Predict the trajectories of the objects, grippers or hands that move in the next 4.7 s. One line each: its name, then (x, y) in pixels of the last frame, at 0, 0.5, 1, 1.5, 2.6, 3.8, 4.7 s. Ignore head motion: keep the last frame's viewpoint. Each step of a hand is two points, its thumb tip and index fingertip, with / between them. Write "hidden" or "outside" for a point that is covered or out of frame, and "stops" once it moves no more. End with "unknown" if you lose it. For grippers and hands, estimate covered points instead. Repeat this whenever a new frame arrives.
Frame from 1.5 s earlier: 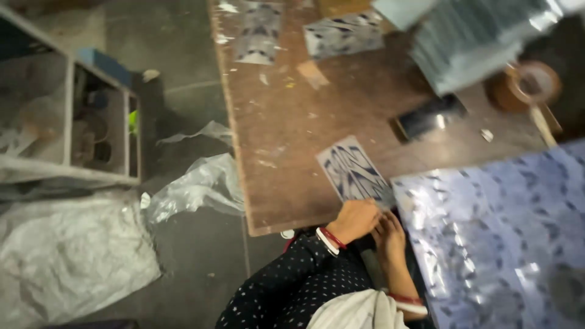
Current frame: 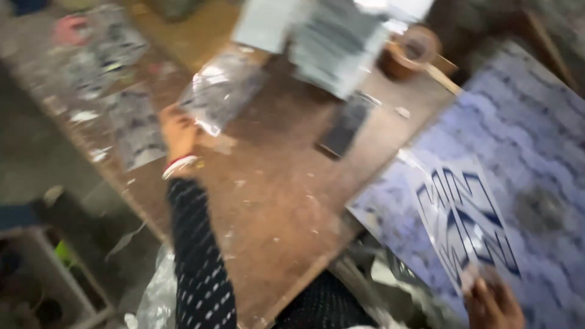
clear sheet with dark blue print: (464, 224) outside outside outside outside stops
clear sheet with dark blue print: (219, 90) (280, 213) (461, 258) outside outside outside outside
left hand: (192, 123)/(177, 109) (238, 202)/(240, 202) (406, 253)/(393, 241) (521, 292)/(492, 259) outside outside (284, 261)/(283, 253)
right hand: (485, 306)/(487, 292) outside outside outside outside outside (272, 182)/(269, 176)

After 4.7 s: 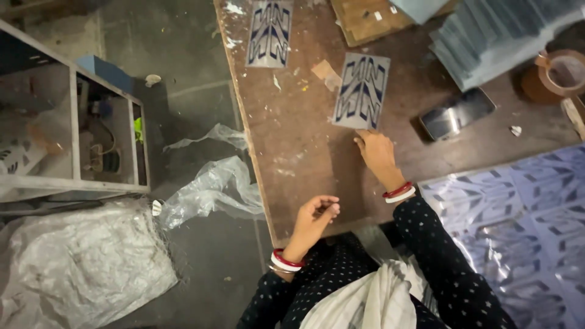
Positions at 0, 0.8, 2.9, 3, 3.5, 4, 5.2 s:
clear sheet with dark blue print: (361, 90) (361, 116) outside outside outside outside outside
clear sheet with dark blue print: (270, 34) (264, 33) (277, 87) (317, 108) (523, 243) (485, 250) outside
left hand: (337, 207)/(338, 201) (272, 76)/(261, 79) (270, 104)/(268, 104) (294, 119)/(294, 119) (461, 238)/(453, 227) (431, 262)/(416, 245) outside
right hand: (356, 139)/(357, 132) (369, 157)/(375, 152) outside outside outside outside outside

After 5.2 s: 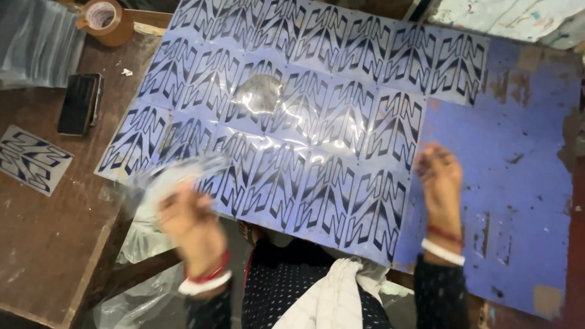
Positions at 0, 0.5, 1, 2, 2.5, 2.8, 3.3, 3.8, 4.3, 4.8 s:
clear sheet with dark blue print: (174, 181) (496, 183) (490, 191) (455, 169) (378, 165) stops
clear sheet with dark blue print: (33, 160) (33, 160) (33, 160) (33, 160) (33, 160) (33, 160) (33, 160) (33, 160) (51, 182) (74, 209)
left hand: (184, 190)/(176, 185) (480, 203)/(473, 203) (460, 247)/(455, 234) (285, 251)/(288, 240) (281, 250)/(283, 238) (264, 253)/(266, 241) (197, 269)/(197, 260) outside/(63, 325) outside/(41, 324) outside
right hand: (431, 152)/(434, 148) (479, 220)/(474, 208) (472, 219)/(475, 217) (457, 189)/(465, 185) (455, 196)/(459, 194) (447, 199)/(452, 193) (193, 210)/(191, 203) (76, 202)/(76, 198) (72, 204)/(74, 199) (104, 223)/(106, 217)

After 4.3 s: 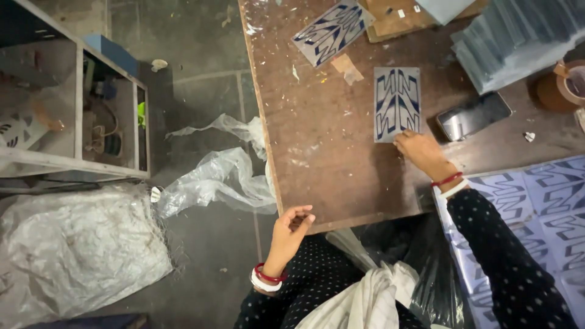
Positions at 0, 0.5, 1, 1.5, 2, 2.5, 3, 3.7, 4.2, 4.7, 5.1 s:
clear sheet with dark blue print: (397, 104) (399, 152) (390, 203) (394, 214) outside outside outside outside stops
clear sheet with dark blue print: (333, 32) (333, 32) (361, 24) (353, 29) (409, 172) outside outside outside outside outside outside
left hand: (312, 218)/(311, 208) (320, 87)/(318, 83) (333, 51)/(316, 32) (332, 57)/(312, 39) (376, 151)/(369, 153) (543, 313)/(528, 304) outside outside outside outside outside
right hand: (397, 144)/(400, 141) (405, 193)/(412, 192) (409, 247)/(416, 242) (416, 260)/(420, 257) outside outside outside outside outside outside outside

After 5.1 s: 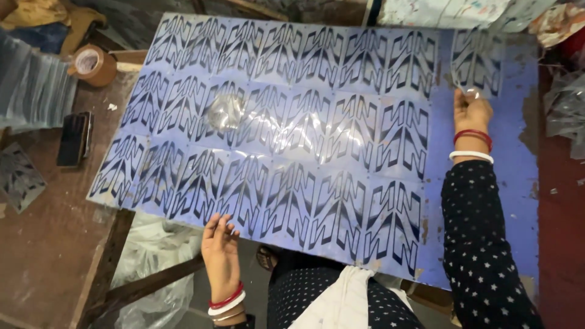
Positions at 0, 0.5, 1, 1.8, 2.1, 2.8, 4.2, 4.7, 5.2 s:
left hand: (219, 224)/(217, 216) (207, 233)/(204, 225) (212, 229)/(210, 222) (170, 201)/(167, 197) (139, 191)/(139, 190) (29, 293)/(9, 288) outside (26, 236)/outside unknown
right hand: (469, 90)/(470, 87) (479, 98)/(477, 93) (470, 93)/(473, 89) (349, 70)/(345, 68) outside outside outside (42, 262)/(30, 278) outside

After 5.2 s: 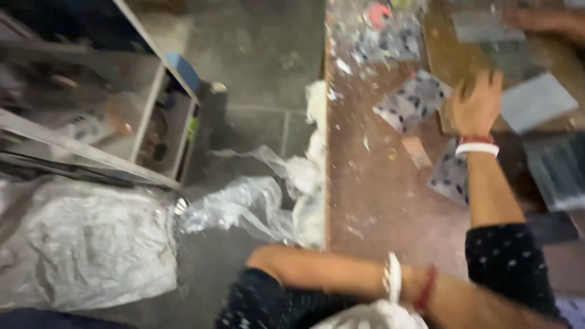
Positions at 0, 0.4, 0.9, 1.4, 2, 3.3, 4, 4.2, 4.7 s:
clear sheet with dark blue print: (452, 174) (452, 174) (452, 174) (452, 174) (452, 174) (459, 164) (470, 165) (480, 164) (481, 169)
clear sheet with dark blue print: (413, 101) (413, 101) (413, 101) (424, 100) (427, 102) (332, 181) (328, 230) (301, 291) outside
right hand: (463, 90)/(473, 78) (456, 91)/(458, 89) (402, 122)/(400, 118) (395, 127)/(399, 126) (401, 130)/(401, 128) (439, 199)/(443, 192) (451, 191)/(452, 193) (458, 192)/(460, 194) (464, 193)/(464, 194)

